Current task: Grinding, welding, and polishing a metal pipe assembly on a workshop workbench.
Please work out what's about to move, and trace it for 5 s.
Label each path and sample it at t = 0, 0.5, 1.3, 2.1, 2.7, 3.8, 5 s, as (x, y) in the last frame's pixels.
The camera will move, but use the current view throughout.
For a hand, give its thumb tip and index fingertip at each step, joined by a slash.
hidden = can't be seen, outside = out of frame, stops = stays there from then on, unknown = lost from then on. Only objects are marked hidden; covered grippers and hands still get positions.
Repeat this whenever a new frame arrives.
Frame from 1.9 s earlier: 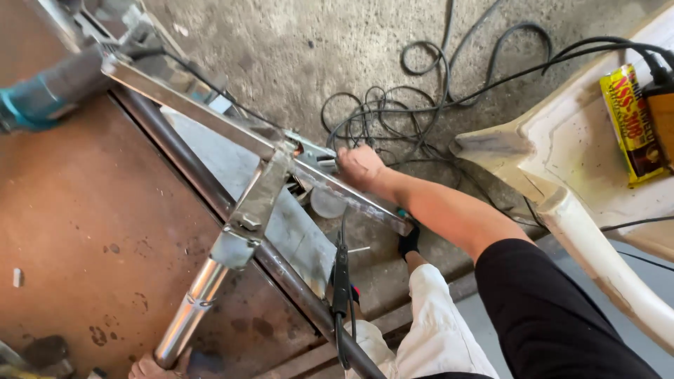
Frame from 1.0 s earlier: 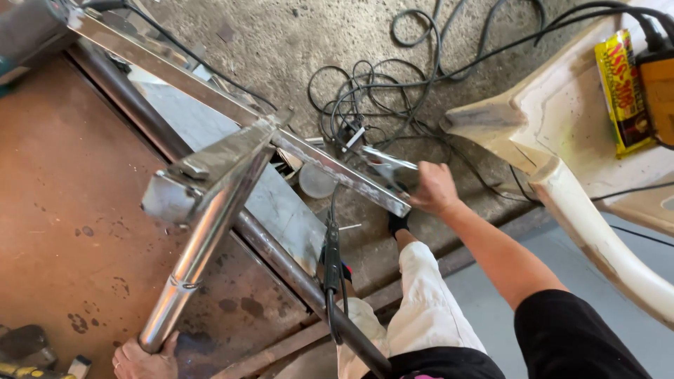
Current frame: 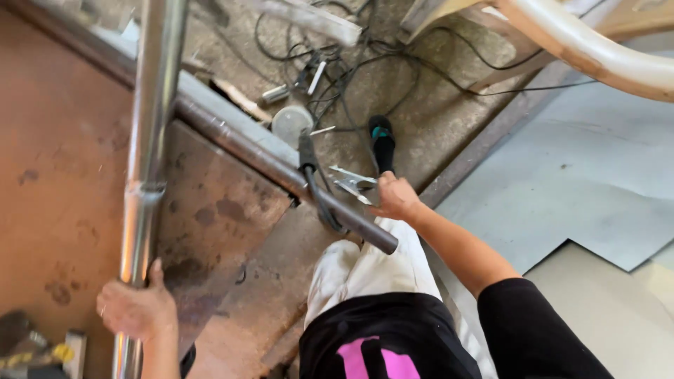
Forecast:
steel pipe assembly with cross arms: (145, 191) (140, 205) (136, 211) (147, 212) (197, 195) (204, 183) (187, 199)
metal welding ground clamp: (355, 184) (338, 183) (338, 184) (341, 182) hidden hidden hidden
left hand: (162, 261)/(129, 288) (173, 264)/(148, 302) (175, 267)/(152, 298) (179, 263)/(152, 294) (196, 256)/(164, 277) (203, 250)/(168, 276) (195, 266)/(153, 290)
right hand: (371, 206)/(384, 181) (364, 201)/(373, 187) (357, 195)/(368, 191) (361, 184)/(361, 169) (425, 81)/(425, 76) outside outside

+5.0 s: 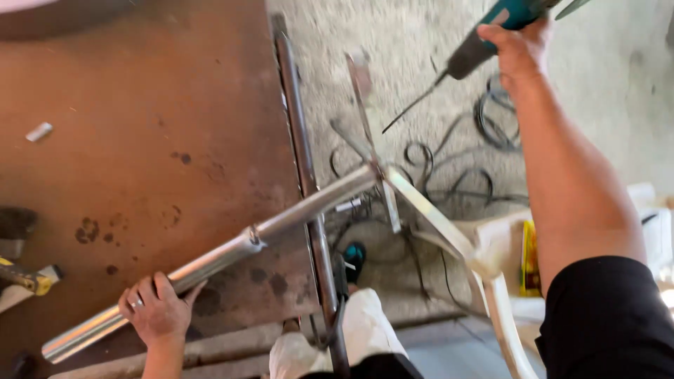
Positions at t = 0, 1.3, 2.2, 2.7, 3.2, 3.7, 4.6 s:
steel pipe assembly with cross arms: (253, 238) (260, 220) (261, 256) stops
teal angle grinder: (505, 21) outside outside (282, 372) (274, 345) (273, 336) (268, 343)
left hand: (203, 287)/(161, 280) (204, 272)/(166, 267) (184, 313)/(146, 296) (178, 326)/(154, 297) (183, 328)/(152, 306) stops
right hand: (483, 38)/(520, 12) outside outside outside/(302, 352) (242, 361)/(303, 340) (240, 353)/(301, 330) (237, 362)/(310, 328)

